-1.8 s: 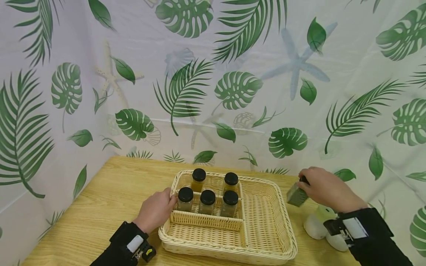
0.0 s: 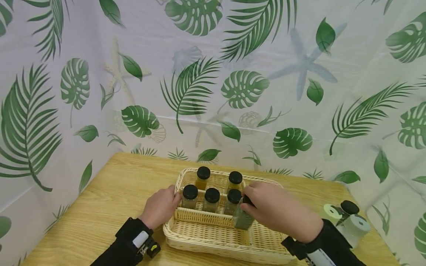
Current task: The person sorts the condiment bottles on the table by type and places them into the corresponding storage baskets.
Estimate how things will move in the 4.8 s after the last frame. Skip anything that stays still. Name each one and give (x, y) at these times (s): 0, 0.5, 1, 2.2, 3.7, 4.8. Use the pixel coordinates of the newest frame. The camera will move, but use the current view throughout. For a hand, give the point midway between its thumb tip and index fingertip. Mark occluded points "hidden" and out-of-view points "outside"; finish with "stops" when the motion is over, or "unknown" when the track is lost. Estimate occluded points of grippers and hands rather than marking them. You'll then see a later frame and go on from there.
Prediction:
black-lidded glass jar of green herbs: (244, 214) (221, 222) (204, 225) (188, 224) (190, 219) (190, 219)
right hand: (247, 199) (226, 206) (209, 209) (194, 206) (239, 189) (302, 184)

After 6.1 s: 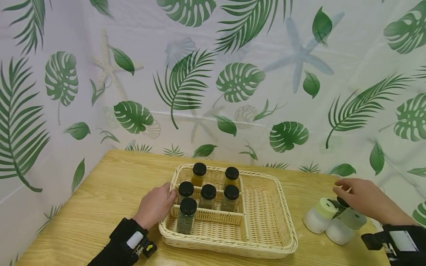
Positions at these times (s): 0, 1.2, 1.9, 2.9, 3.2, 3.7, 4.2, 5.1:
black-lidded glass jar of green herbs: (339, 205) (339, 204) (339, 204) (338, 190) (338, 185) (327, 182) (307, 186) (263, 206)
right hand: (330, 183) (332, 193) (333, 195) (336, 178) (336, 174) (323, 168) (304, 171) (263, 192)

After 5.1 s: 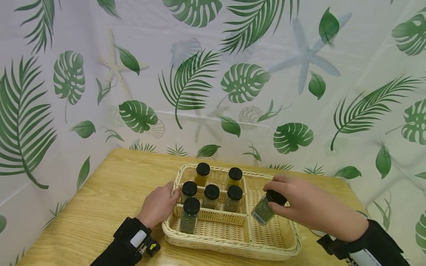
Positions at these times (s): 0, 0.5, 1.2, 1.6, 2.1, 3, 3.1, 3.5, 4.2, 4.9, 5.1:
black-lidded glass jar of green herbs: (268, 208) (253, 215) (237, 225) (232, 228) (230, 228) (230, 228) (231, 228) (232, 224) stops
right hand: (267, 193) (253, 200) (239, 210) (234, 214) (233, 215) (233, 213) (233, 213) (238, 210) (267, 194) (309, 187) (316, 190)

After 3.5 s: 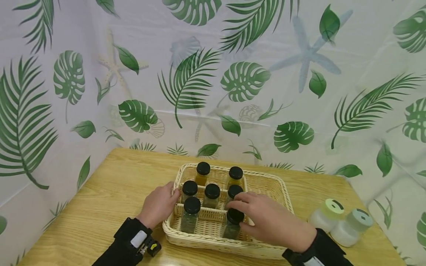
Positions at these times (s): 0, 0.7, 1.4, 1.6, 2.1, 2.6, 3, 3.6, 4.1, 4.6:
white seasoning jar with yellow-green lid: (326, 216) (326, 216) (326, 216) (326, 216) (326, 216) (328, 216) (327, 216) (326, 205) (317, 197) (307, 190)
right hand: (238, 209) (268, 193) (309, 186) (317, 189) (323, 198) (324, 201) (323, 201) (322, 192) (312, 185) (304, 177)

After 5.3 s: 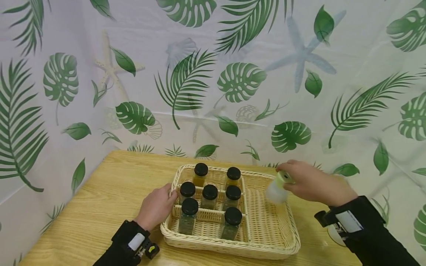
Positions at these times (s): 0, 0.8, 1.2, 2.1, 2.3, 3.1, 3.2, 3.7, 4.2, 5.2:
white seasoning jar with yellow-green lid: (279, 188) (266, 193) stops
white seasoning jar with gray-blue lid: (335, 235) (335, 235) (335, 235) (335, 235) (335, 235) (335, 235) (335, 235) (335, 235) (335, 235) (354, 230)
right hand: (279, 175) (267, 181) (266, 181) (268, 179) (273, 179) (313, 186) (319, 188) (338, 199) (341, 209) (344, 210)

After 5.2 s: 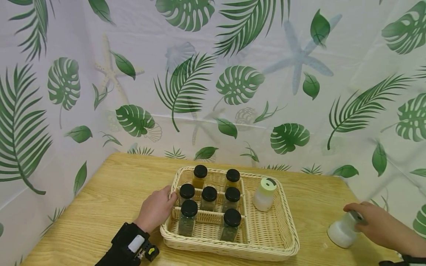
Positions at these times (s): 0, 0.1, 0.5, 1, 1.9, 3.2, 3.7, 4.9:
white seasoning jar with gray-blue lid: (346, 229) (346, 229) (342, 224) (330, 217) (311, 204) (277, 188) (267, 201) (263, 208)
right hand: (343, 210) (343, 211) (340, 209) (332, 203) (315, 192) (280, 191) (273, 198) (269, 203)

